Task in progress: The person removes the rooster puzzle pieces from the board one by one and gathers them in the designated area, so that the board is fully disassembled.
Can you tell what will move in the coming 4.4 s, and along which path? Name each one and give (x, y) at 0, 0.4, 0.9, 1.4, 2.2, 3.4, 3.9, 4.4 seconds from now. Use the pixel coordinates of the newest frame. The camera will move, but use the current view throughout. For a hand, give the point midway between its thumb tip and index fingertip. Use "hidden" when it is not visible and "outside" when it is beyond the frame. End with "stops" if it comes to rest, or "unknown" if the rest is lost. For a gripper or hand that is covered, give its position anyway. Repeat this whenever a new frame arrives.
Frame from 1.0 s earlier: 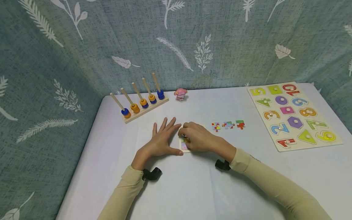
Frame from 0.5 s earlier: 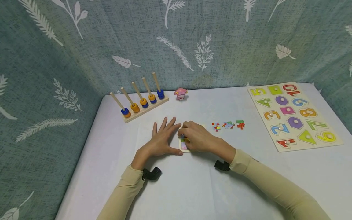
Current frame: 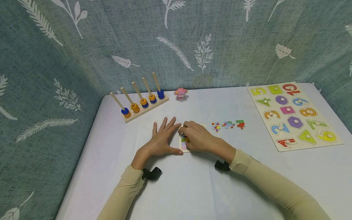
multicolored puzzle piece with green edge: (184, 137) (184, 137) (184, 137) (192, 135) (213, 133) (218, 136) (218, 136) hidden
right hand: (179, 137) (179, 138) (178, 136) (187, 137) (205, 134) (210, 138) (209, 138) (204, 136)

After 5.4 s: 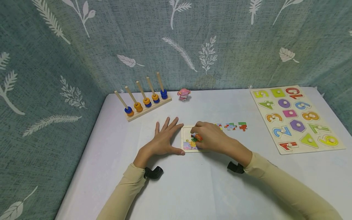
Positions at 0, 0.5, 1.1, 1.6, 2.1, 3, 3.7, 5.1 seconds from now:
green and orange puzzle piece: (195, 138) (195, 139) (194, 138) (194, 138) (194, 138) (194, 138) (194, 137) (221, 135)
right hand: (189, 139) (188, 140) (187, 140) (187, 140) (188, 138) (188, 138) (188, 137) (212, 136)

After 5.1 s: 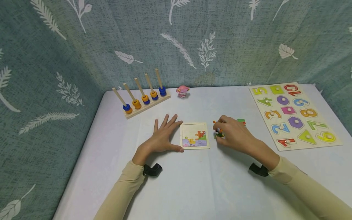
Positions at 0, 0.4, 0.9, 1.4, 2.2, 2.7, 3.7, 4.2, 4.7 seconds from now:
green and orange puzzle piece: (219, 132) (227, 133) (230, 134) (230, 134) hidden hidden (232, 134) stops
right hand: (211, 133) (219, 134) (222, 135) (223, 135) (216, 132) (208, 133) (197, 137) stops

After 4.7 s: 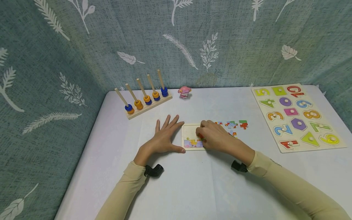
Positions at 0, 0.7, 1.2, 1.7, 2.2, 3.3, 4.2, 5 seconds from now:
red-orange puzzle piece: (201, 136) (202, 135) (208, 133) (217, 133) (228, 134) (245, 136) stops
right hand: (198, 138) (196, 136) (202, 136) (210, 135) (221, 136) (236, 137) (237, 138) (233, 135)

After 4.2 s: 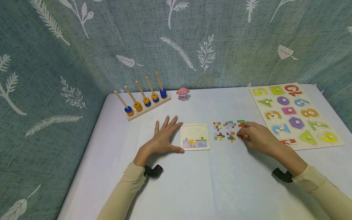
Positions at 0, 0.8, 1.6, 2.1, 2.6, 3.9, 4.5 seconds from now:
right hand: (235, 137) (231, 134) (208, 134) (196, 136) (187, 139) (181, 143) (182, 143)

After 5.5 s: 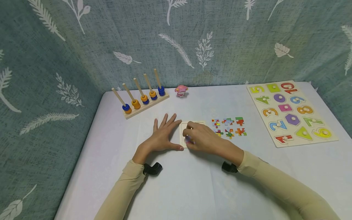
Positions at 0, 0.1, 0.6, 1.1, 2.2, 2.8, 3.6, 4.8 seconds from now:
purple corner puzzle piece: (189, 139) (191, 140) (202, 141) (213, 140) (219, 145) (218, 145) hidden hidden
right hand: (182, 140) (184, 140) (195, 141) (206, 141) (210, 145) (210, 145) (200, 140) (188, 142)

